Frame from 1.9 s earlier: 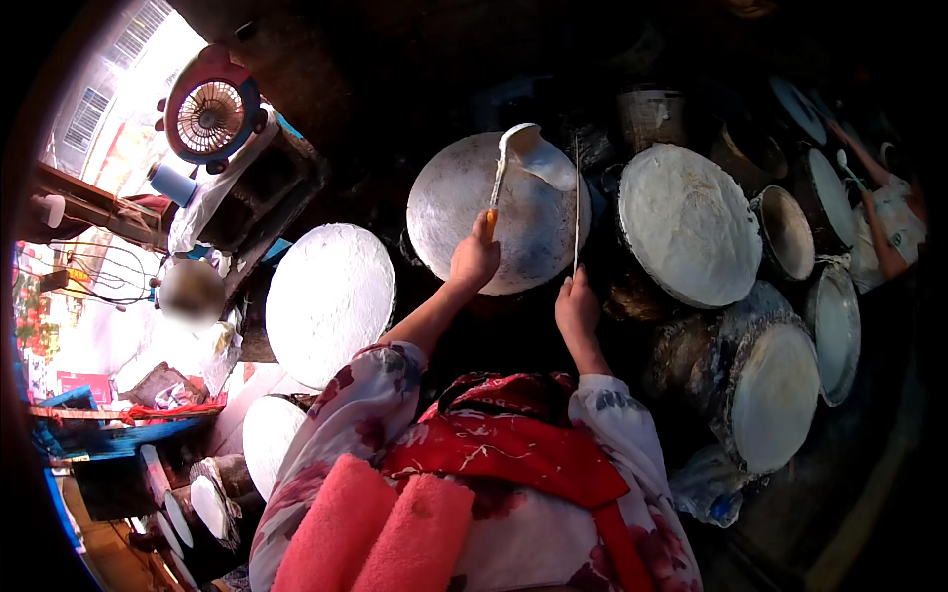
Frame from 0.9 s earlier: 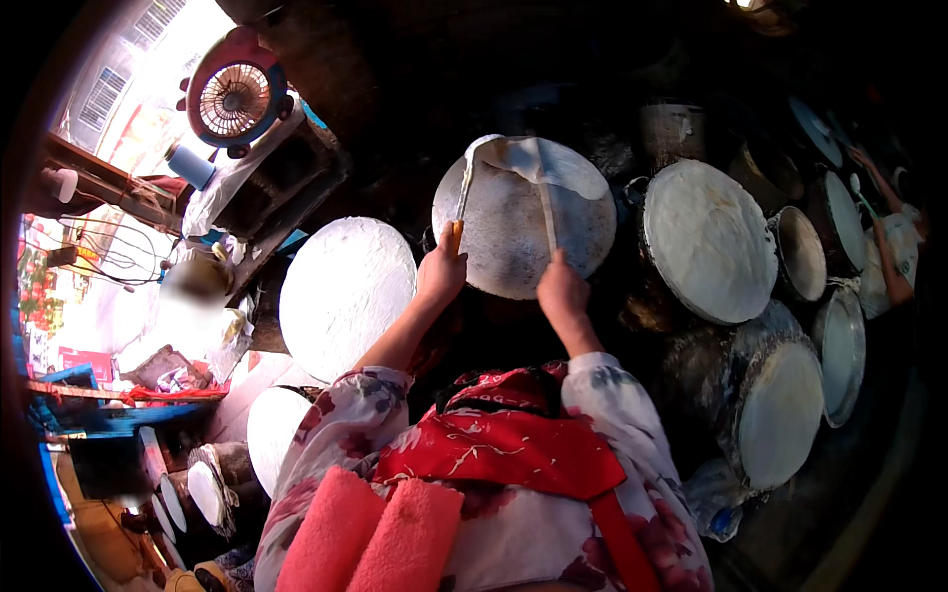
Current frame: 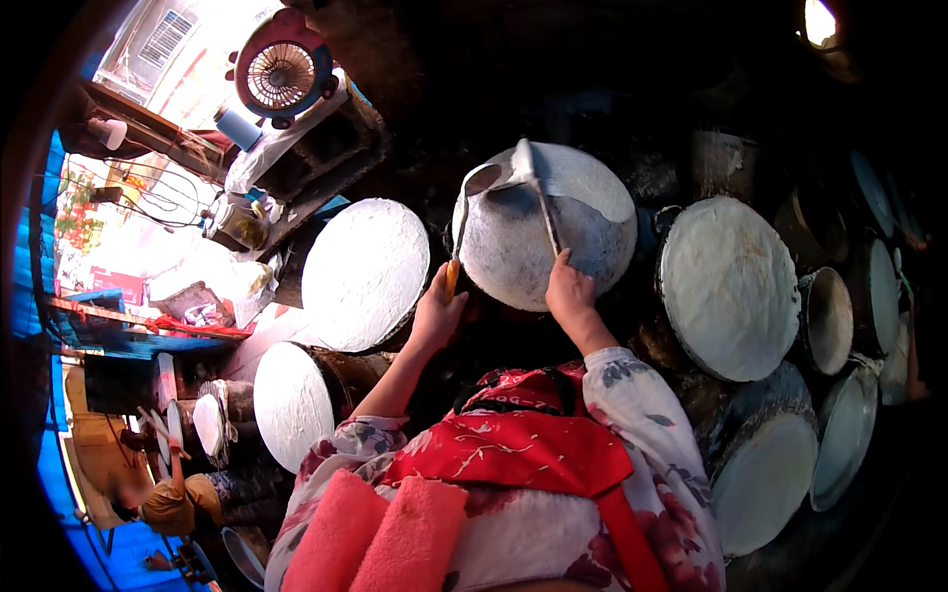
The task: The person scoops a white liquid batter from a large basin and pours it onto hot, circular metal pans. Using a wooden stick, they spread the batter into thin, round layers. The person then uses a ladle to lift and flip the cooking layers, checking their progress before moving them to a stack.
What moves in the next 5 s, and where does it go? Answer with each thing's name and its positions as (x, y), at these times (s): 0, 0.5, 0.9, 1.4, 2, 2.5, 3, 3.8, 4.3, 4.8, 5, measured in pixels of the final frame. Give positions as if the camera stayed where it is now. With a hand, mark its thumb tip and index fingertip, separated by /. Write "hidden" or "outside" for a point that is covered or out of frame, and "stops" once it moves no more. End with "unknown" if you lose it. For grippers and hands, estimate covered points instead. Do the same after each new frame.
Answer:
metal ladle with orange handle: (461, 231) (433, 263) (422, 271) (416, 289) (426, 311) (433, 320) (446, 320) (450, 321) (435, 312) (397, 334) (400, 333)
flat wooden spreading stick: (545, 212) (568, 211) (560, 182) (544, 206) (537, 253) (567, 253) (571, 251) (561, 297) (524, 334) (498, 330) (560, 326)
left hand: (464, 297)/(445, 267) (450, 323)/(431, 297) (445, 333)/(427, 312) (439, 339)/(429, 327) (448, 361)/(440, 351) (458, 371)/(448, 360) (472, 381)/(455, 363) (457, 394)/(439, 363) (434, 387)/(417, 354) (402, 392)/(404, 372) (402, 389)/(409, 378)
right hand: (559, 278)/(569, 248) (586, 253)/(589, 228) (599, 236)/(597, 216) (590, 232)/(583, 220) (621, 272)/(602, 251) (634, 258)/(617, 244) (625, 279)/(614, 263) (603, 344)/(605, 334) (532, 381)/(528, 380) (518, 381)/(520, 381) (558, 378)/(557, 379)

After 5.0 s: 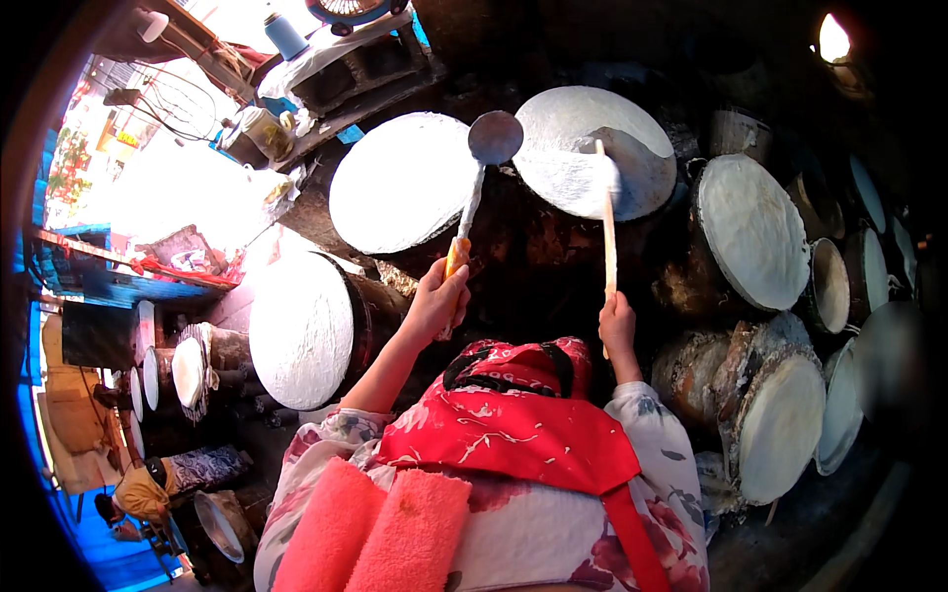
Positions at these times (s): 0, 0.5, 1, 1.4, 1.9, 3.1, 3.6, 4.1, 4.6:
metal ladle with orange handle: (471, 209) (496, 210) (520, 203) (526, 212) (508, 203) (528, 201) (534, 184) (533, 172) (517, 165)
flat wooden spreading stick: (609, 243) (580, 253) (654, 220) (658, 204) (635, 156) (616, 165) (610, 202) (575, 176) (557, 164)
left hand: (465, 269)/(468, 264) (492, 261)/(496, 261) (517, 250)/(517, 252) (520, 265)/(521, 262) (506, 258)/(508, 254) (522, 249)/(523, 247) (536, 229)/(531, 228) (539, 205)/(535, 210) (512, 202)/(522, 202)
right hand: (605, 294)/(602, 297) (617, 309)/(619, 311) (663, 283)/(664, 286) (675, 268)/(677, 272) (654, 223)/(654, 224) (651, 218)/(652, 218) (606, 265)/(610, 268) (598, 236)/(602, 240) (573, 239)/(577, 243)

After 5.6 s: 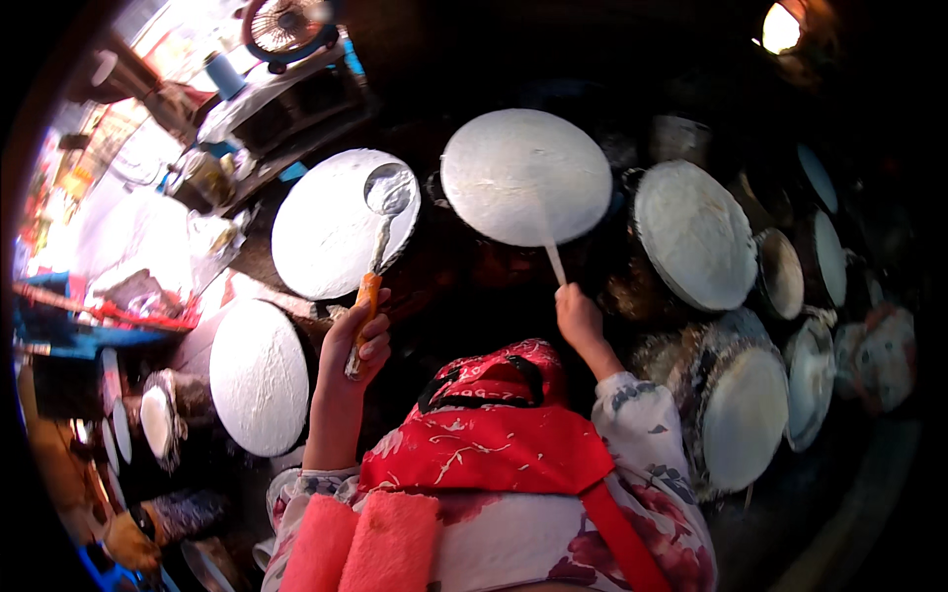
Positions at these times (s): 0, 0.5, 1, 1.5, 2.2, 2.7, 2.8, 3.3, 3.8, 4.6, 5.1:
metal ladle with orange handle: (376, 258) (443, 292) (524, 337) (636, 305) (632, 335) (418, 571) outside outside outside outside outside
flat wooden spreading stick: (550, 249) (626, 211) (713, 205) (816, 483) (775, 323) (496, 430) (502, 456) (497, 495) (474, 513) (459, 517) (454, 516)
thin round cooked pastry sheet: (695, 235) (695, 235) (713, 241) (771, 397) (748, 417) stops
left hand: (362, 300)/(386, 293) (422, 338)/(444, 333) (504, 390)/(515, 381) (604, 341)/(616, 340) (610, 399)/(614, 383) outside/(463, 582) outside outside outside outside outside
right hand: (566, 293)/(573, 295) (641, 281)/(648, 283) (713, 232)/(712, 236) (790, 465)/(788, 465) (749, 388)/(742, 391) (564, 429)/(565, 423) (563, 435)/(564, 428) (553, 483)/(555, 476) (529, 493)/(531, 484) (513, 484)/(514, 478) (517, 483)/(519, 479)

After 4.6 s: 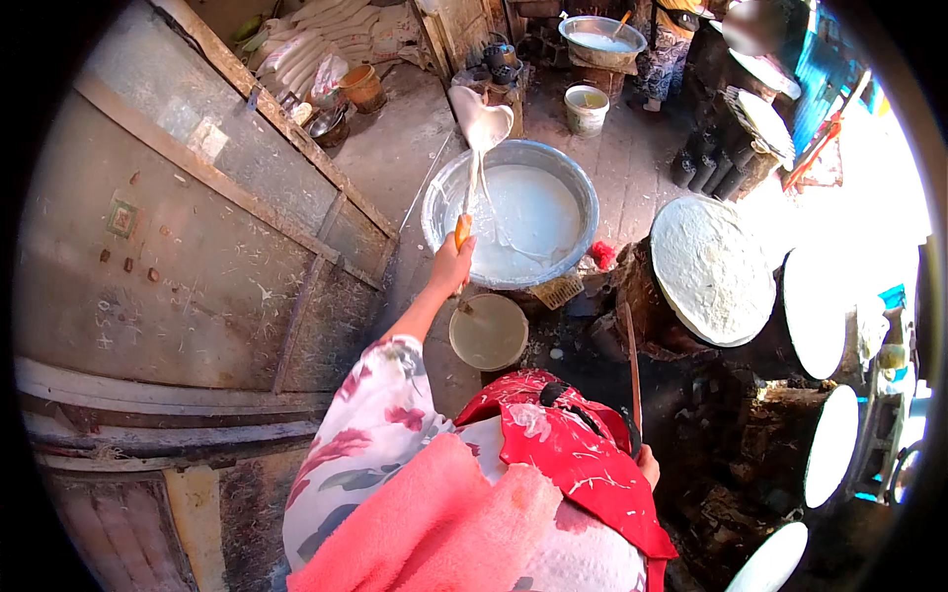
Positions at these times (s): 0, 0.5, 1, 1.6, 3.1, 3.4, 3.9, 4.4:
metal ladle with orange handle: (471, 185) (456, 66) (545, 62) (829, 458) outside outside outside outside
flat wooden spreading stick: (634, 377) (636, 373) (647, 394) (720, 500) outside outside outside outside
left hand: (474, 236)/(470, 246) (442, 103)/(457, 121) (549, 116)/(538, 120) (828, 426)/(815, 452) outside outside outside outside
right hand: (635, 450)/(636, 453) (629, 451)/(629, 454) (629, 467)/(628, 469) (663, 522)/(658, 518) outside outside outside outside

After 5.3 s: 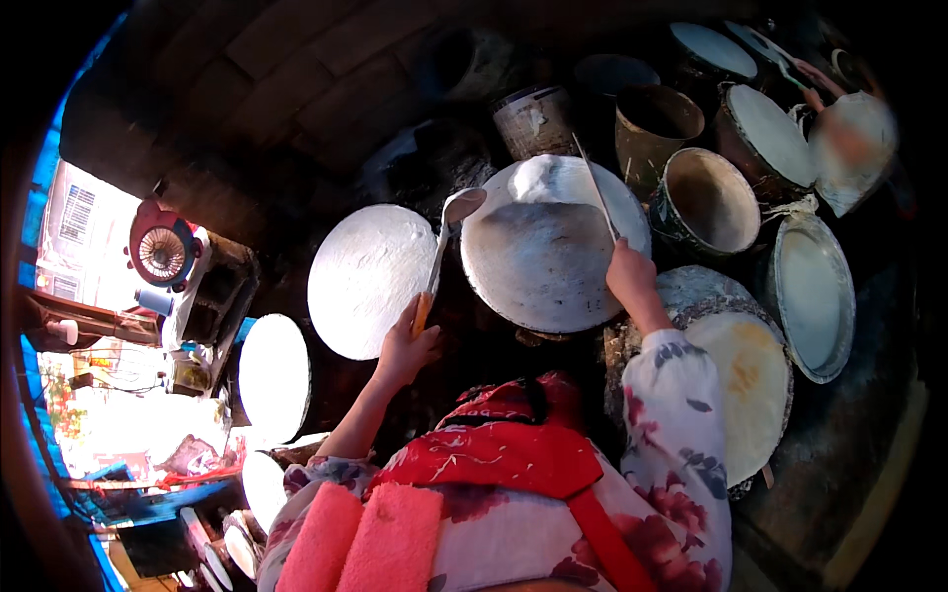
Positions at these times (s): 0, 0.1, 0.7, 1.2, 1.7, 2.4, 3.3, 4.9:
metal ladle with orange handle: (437, 263) (439, 262) (422, 295) (415, 306) (410, 330) (435, 330) (384, 354) (426, 355)
flat wooden spreading stick: (598, 195) (594, 211) (564, 221) (564, 197) (520, 236) (565, 297) (549, 347) (623, 295)
left hand: (437, 329)/(420, 292) (438, 330)/(421, 295) (427, 359)/(419, 338) (422, 366)/(421, 355) (421, 386)/(416, 374) (436, 398)/(424, 373) (391, 420)/(387, 395) (419, 409)/(428, 405)
right hand: (607, 269)/(611, 246) (611, 266)/(616, 245) (610, 268)/(609, 239) (608, 243)/(603, 224) (595, 266)/(580, 246) (623, 337)/(615, 316) (541, 397)/(535, 391) (622, 367)/(626, 367)

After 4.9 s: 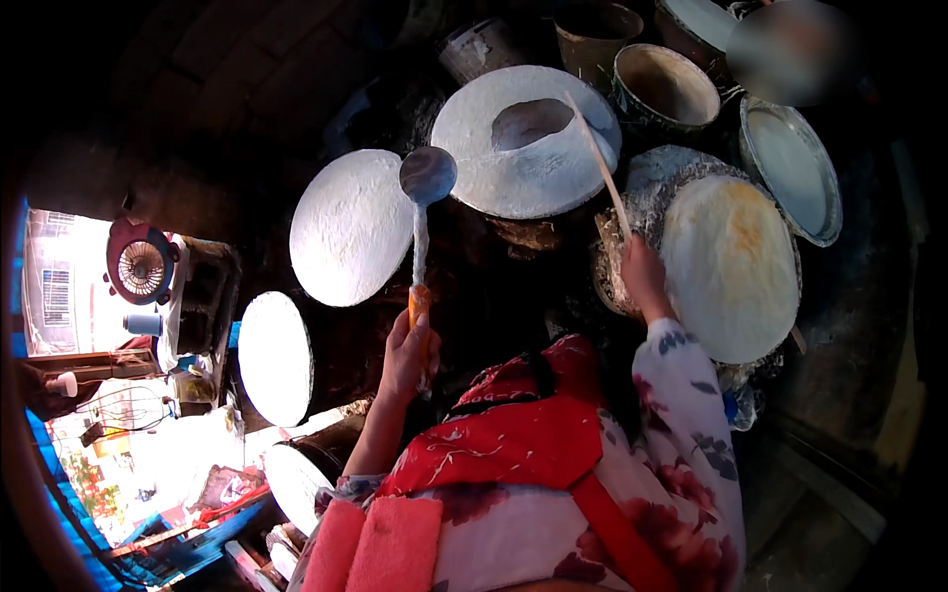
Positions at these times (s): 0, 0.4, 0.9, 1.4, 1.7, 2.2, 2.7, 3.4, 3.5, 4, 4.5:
metal ladle with orange handle: (419, 256) (410, 246) (428, 232) (434, 233) (430, 227) (423, 227) (433, 205) (413, 187) (423, 173) (486, 161) (438, 166)
flat wooden spreading stick: (604, 175) (581, 156) (607, 164) (559, 152) (547, 151) (591, 145) (526, 192) (494, 159) (509, 133) (583, 148) (513, 126)
left hand: (423, 314)/(432, 313) (414, 303)/(426, 298) (422, 290)/(437, 285) (432, 288)/(440, 285) (432, 283)/(439, 276) (430, 280)/(433, 277) (443, 250)/(443, 248) (414, 239)/(428, 235) (428, 220)/(442, 217) (501, 209)/(498, 209) (448, 207)/(466, 199)
right hand: (624, 245)/(627, 246) (605, 203)/(609, 202) (609, 221)/(614, 224) (585, 215)/(588, 211) (586, 206)/(590, 204) (621, 211)/(622, 208) (545, 263)/(552, 256) (525, 230)/(532, 231) (541, 214)/(547, 216) (593, 215)/(597, 220) (557, 209)/(562, 212)

